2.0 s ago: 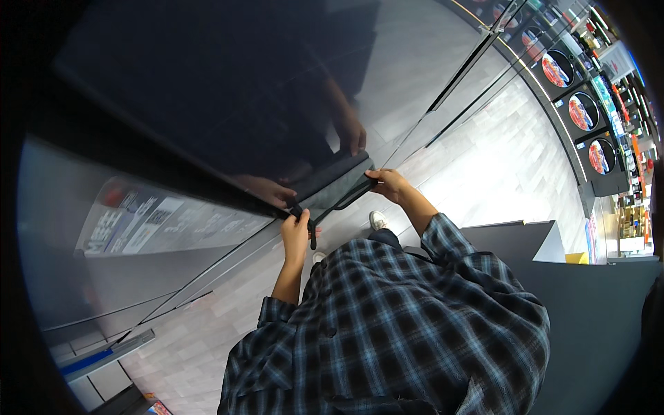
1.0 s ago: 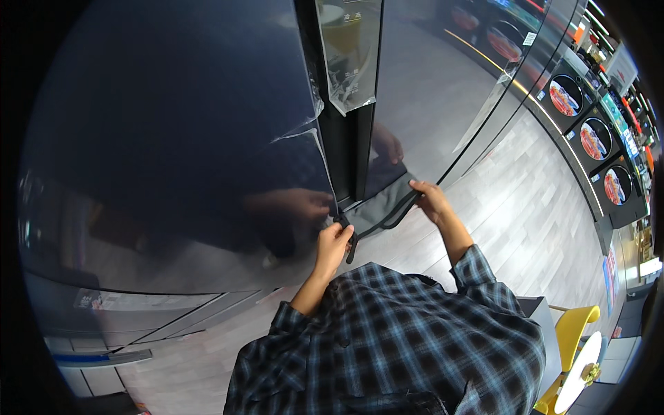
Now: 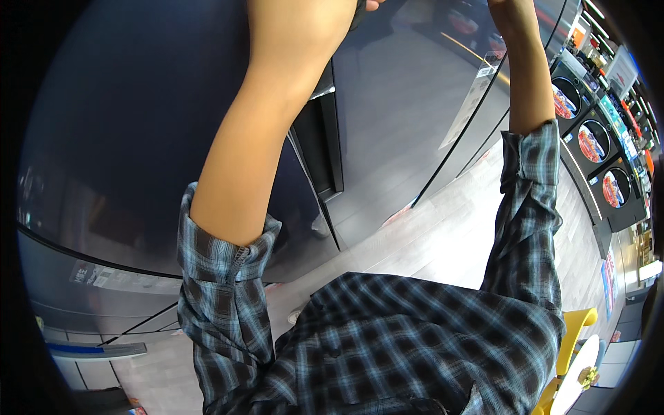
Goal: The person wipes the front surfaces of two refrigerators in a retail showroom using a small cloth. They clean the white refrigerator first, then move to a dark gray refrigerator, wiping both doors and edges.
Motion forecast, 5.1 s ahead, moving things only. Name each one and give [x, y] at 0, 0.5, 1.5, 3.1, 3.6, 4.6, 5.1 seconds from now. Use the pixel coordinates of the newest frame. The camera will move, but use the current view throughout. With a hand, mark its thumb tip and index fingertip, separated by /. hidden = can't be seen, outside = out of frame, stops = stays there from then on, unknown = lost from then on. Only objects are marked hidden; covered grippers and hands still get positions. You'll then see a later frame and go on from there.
gray cleaning cloth with black trim: [359, 12] [437, 73] [365, 218] [346, 235] [349, 234] [333, 218] [326, 196]
left hand: outside [403, 96]/[390, 98] [339, 229]/[338, 226] outside/[82, 346] [164, 346]/[155, 241] [311, 247]/[305, 242] [289, 212]/[283, 212]
right hand: outside [476, 54]/[472, 62] [385, 205]/[386, 206] [361, 223]/[360, 222] [364, 224]/[364, 224] [369, 194]/[357, 189] [371, 185]/[365, 180]

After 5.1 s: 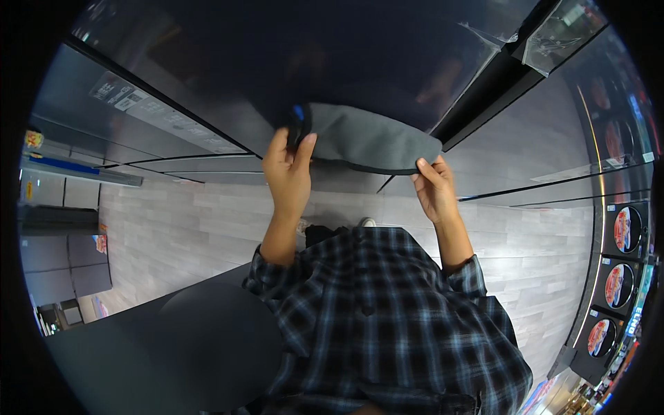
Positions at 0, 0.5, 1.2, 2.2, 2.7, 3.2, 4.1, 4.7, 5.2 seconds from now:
gray cleaning cloth with black trim: [365, 139] [443, 108] [288, 116] [169, 129] [172, 129] [181, 134] [157, 137] [129, 145] [137, 156]
left hand: [313, 133]/[308, 129] [413, 111]/[411, 100] [244, 109]/[232, 100] [141, 122]/[134, 121] [149, 128]/[135, 124] [165, 148]/[153, 142] [140, 144]/[133, 143] [114, 148]/[109, 147] [128, 156]/[127, 156]
right hand: [419, 159]/[416, 148] [393, 164]/[376, 161] [287, 153]/[279, 158] [194, 147]/[194, 152] [196, 146]/[194, 152] [207, 155]/[200, 161] [178, 151]/[173, 157] [145, 154]/[144, 159] [153, 156]/[156, 160]

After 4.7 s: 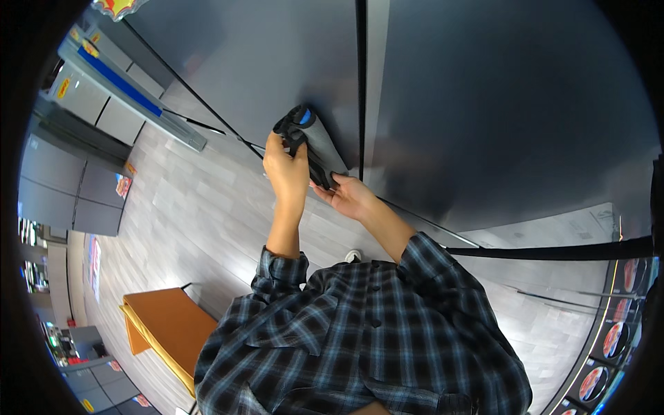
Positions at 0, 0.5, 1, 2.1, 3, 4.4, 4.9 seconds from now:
gray cleaning cloth with black trim: [320, 148] [293, 157] [382, 210] [406, 268] [368, 227] stops
left hand: [301, 143]/[290, 135] [277, 148]/[271, 145] [358, 204]/[356, 203] [157, 293]/[166, 263] [376, 250]/[376, 225] [360, 223]/[361, 223] [351, 220]/[350, 221]
right hand: [333, 172]/[321, 175] [327, 174]/[323, 178] [416, 219]/[408, 219] [412, 273]/[415, 277] [387, 230]/[388, 225] [365, 235]/[374, 226] [390, 231]/[397, 228]

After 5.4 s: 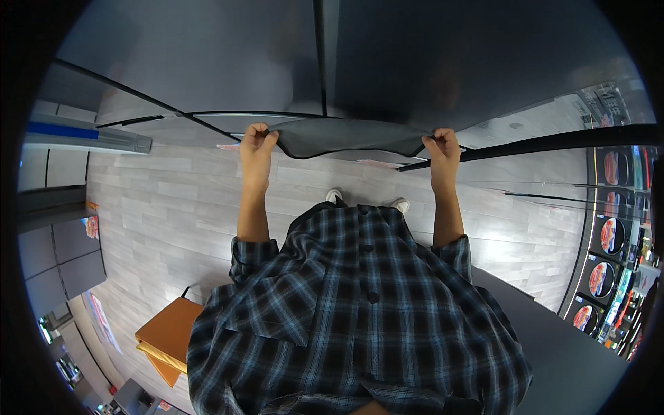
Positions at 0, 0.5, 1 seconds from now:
gray cleaning cloth with black trim: [349, 136] [354, 139] [341, 161]
left hand: [276, 131]/[271, 129] [291, 132]/[287, 129] [324, 148]/[323, 141]
right hand: [426, 138]/[436, 139] [424, 143]/[432, 144] [357, 151]/[348, 137]

